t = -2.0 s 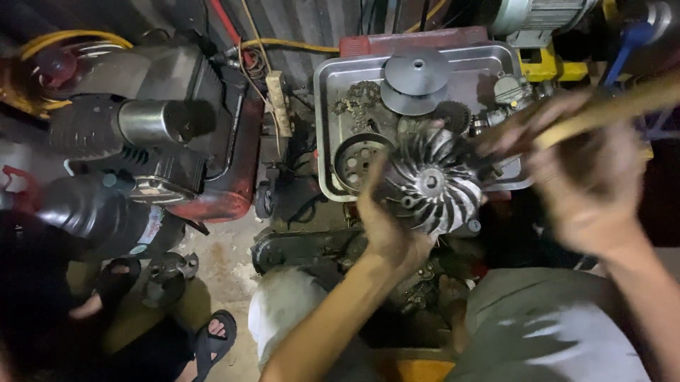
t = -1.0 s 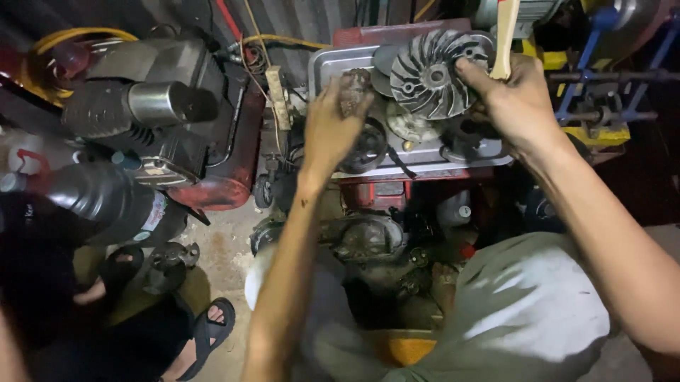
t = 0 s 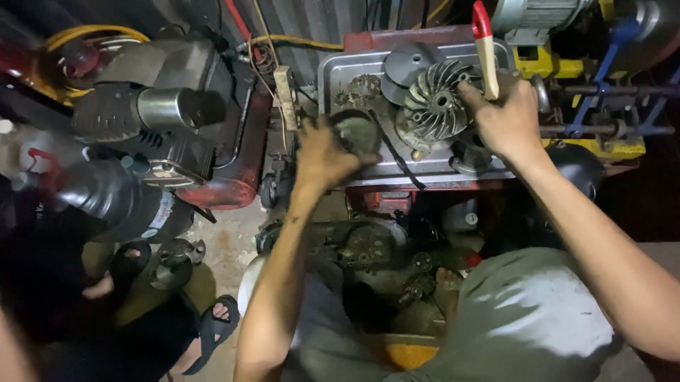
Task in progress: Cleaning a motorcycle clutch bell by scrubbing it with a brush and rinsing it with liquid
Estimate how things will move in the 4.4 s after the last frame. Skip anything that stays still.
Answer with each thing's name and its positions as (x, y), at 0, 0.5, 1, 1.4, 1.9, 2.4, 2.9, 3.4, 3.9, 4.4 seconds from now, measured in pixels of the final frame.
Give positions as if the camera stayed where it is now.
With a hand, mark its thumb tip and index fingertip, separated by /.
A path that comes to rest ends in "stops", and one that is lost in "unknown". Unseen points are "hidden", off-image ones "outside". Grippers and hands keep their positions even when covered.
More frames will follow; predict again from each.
finned metal variator pulley plate: (442, 100) (390, 133) (372, 136) (358, 138) stops
wooden paintbrush with red handle tip: (491, 89) (415, 114) (406, 123) (414, 118) (449, 110) (467, 111) (500, 97) (422, 173) (467, 152) (427, 174)
round steel clutch bell with holes: (354, 135) (347, 129) (363, 129) (366, 128) (399, 133) (407, 144) (399, 142) (406, 141) (408, 153) (391, 144)
left hand: (382, 161)/(334, 124) (323, 112)/(345, 103) (331, 110)/(352, 109) (371, 139)/(365, 118) (430, 168)/(366, 83) (365, 129)/(386, 119) (355, 128)/(377, 114) (359, 124)/(410, 123) (374, 137)/(403, 119) (361, 144)/(366, 144)
right hand: (460, 86)/(477, 87) (391, 128)/(408, 133) (400, 141)/(411, 135) (407, 147)/(415, 132) (417, 126)/(433, 151) (435, 120)/(449, 145) (471, 117)/(452, 103) (399, 167)/(385, 165) (444, 141)/(427, 137) (422, 176)/(404, 173)

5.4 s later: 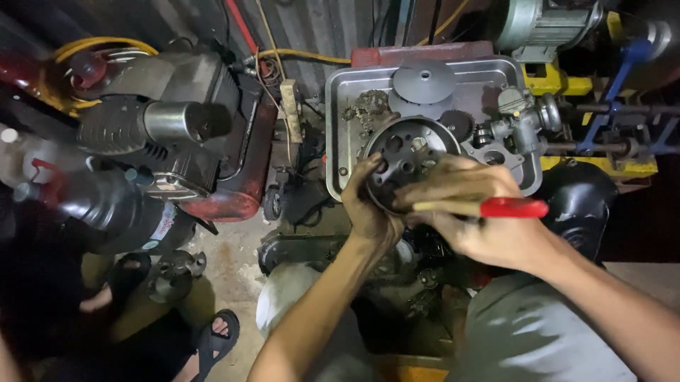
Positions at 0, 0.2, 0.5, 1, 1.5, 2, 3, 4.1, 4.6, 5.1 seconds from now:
wooden paintbrush with red handle tip: (446, 206) (520, 153) (548, 125) (467, 234) (526, 173) (455, 260) (512, 228) (487, 224) (540, 169) (515, 174)
round steel clutch bell with holes: (410, 166) (410, 167) (405, 163) (390, 153) (411, 170) (390, 154) (409, 169) (403, 156) (430, 148) (416, 176)
left hand: (370, 162)/(377, 159) (375, 163)/(385, 160) (362, 150)/(389, 138) (376, 157)/(379, 158) (394, 175)/(393, 163) (379, 164)/(392, 170) (390, 183)/(414, 181) (399, 178)/(404, 175) (390, 170)/(407, 159) (401, 166)/(438, 176)
right hand: (419, 206)/(410, 203) (473, 147)/(461, 149) (503, 123)/(503, 113) (448, 221)/(417, 210) (483, 157)/(467, 151) (427, 239)/(399, 231) (450, 226)/(433, 222) (441, 216)/(425, 215) (486, 185)/(466, 168) (461, 181)/(448, 176)

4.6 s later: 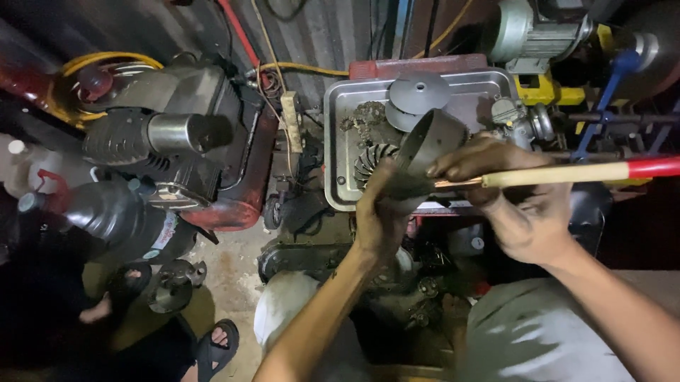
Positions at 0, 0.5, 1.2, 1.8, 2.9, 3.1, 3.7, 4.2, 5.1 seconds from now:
wooden paintbrush with red handle tip: (526, 177) (504, 182) (479, 239) (503, 200) (509, 172) (475, 233) (438, 273) (480, 247) (497, 254)
round steel clutch bell with holes: (425, 157) (412, 184) (386, 177) (390, 187) (398, 190) (398, 188) (402, 189) (398, 186) (405, 185)
left hand: (385, 178)/(403, 168) (397, 175)/(434, 184) (362, 150)/(412, 171) (378, 158)/(438, 183) (397, 165)/(448, 182) (394, 160)/(450, 180) (380, 158)/(426, 184) (377, 154)/(408, 163) (383, 154)/(425, 178)
right hand: (475, 192)/(457, 177) (452, 189)/(440, 184) (431, 234)/(412, 230) (458, 190)/(444, 195) (458, 165)/(444, 164) (432, 211)/(414, 220) (443, 260)/(426, 279) (440, 236)/(416, 231) (448, 261)/(424, 241)

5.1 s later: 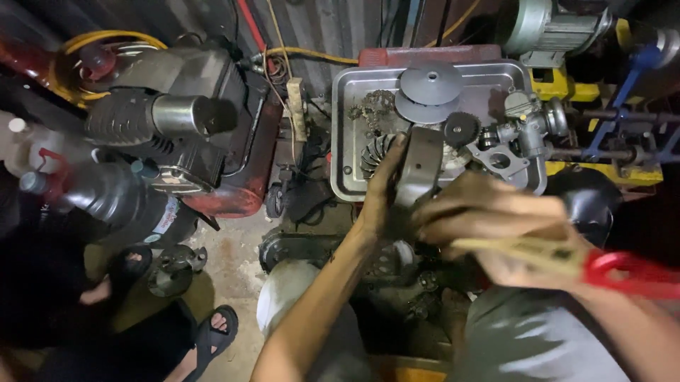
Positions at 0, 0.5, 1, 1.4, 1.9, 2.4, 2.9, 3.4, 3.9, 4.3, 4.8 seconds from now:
wooden paintbrush with red handle tip: (515, 250) (484, 277) (543, 150) (514, 268) (480, 277) (519, 145) (477, 249) (503, 264) (518, 216) (530, 196) (510, 221)
round steel clutch bell with holes: (418, 177) (414, 187) (416, 193) (412, 186) (390, 179) (399, 191) (381, 175) (397, 179) (405, 179) (409, 187) (405, 182)
left hand: (397, 145)/(438, 171) (398, 149)/(434, 174) (408, 151)/(441, 156) (405, 167)/(432, 177) (425, 190)/(434, 196) (409, 181)/(424, 156) (410, 171)/(427, 173) (390, 179)/(401, 184) (409, 174)/(420, 183) (410, 165)/(422, 162) (411, 169)/(407, 158)
right hand: (463, 256)/(439, 235) (457, 279)/(419, 252) (492, 152)/(482, 144) (453, 246)/(433, 239) (427, 266)/(405, 246) (471, 149)/(463, 137) (446, 246)/(413, 225) (451, 256)/(424, 245) (480, 195)/(453, 190) (474, 193)/(461, 186) (462, 206)/(444, 212)

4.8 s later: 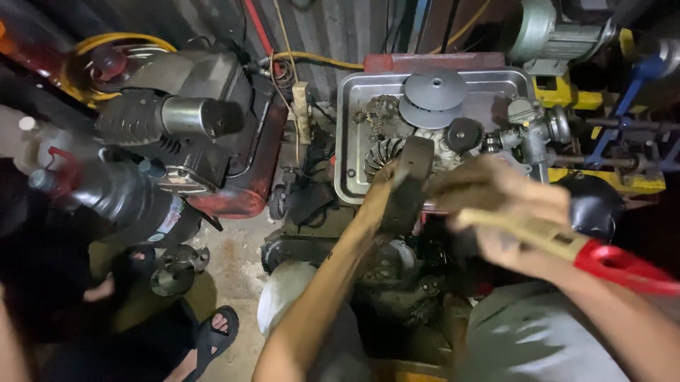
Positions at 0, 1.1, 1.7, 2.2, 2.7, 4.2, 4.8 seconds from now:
wooden paintbrush with red handle tip: (510, 225) (456, 288) (515, 139) (463, 278) (499, 252) (523, 190) (530, 244)
round steel clutch bell with holes: (407, 186) (406, 188) (418, 209) (403, 186) (409, 181) (407, 203) (402, 204)
left hand: (412, 173)/(409, 163) (418, 177)/(429, 184) (431, 188)/(439, 182) (406, 164)/(435, 190) (409, 167)/(440, 199) (428, 182)/(437, 202) (405, 172)/(432, 211)
right hand: (462, 210)/(445, 215) (424, 273)/(392, 254) (470, 148)/(464, 137) (446, 272)/(409, 246) (440, 243)/(421, 233) (468, 181)/(450, 166) (475, 217)/(455, 228)

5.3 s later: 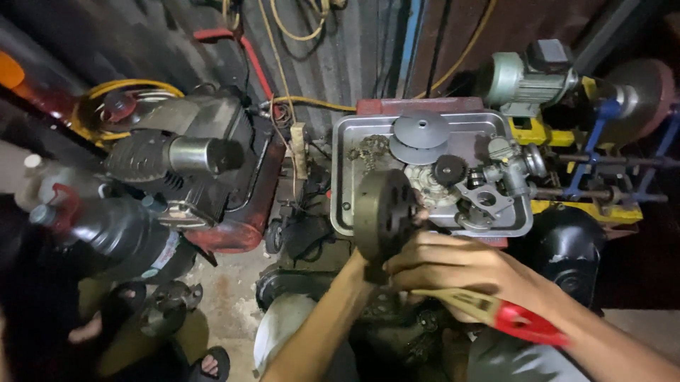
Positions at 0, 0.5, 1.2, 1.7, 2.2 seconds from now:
wooden paintbrush with red handle tip: (462, 301) (504, 205) (441, 303) (509, 233) (494, 279)
round steel clutch bell with holes: (385, 216) (403, 229) (382, 215) (399, 227) (398, 227)
left hand: (419, 191)/(443, 216) (411, 197)/(426, 223) (385, 194)/(405, 201) (413, 212)/(427, 223) (423, 210)/(426, 204)
right hand: (424, 301)/(395, 288) (460, 195)/(444, 185) (426, 291)/(394, 286) (459, 214)/(446, 214) (444, 256)/(425, 240)

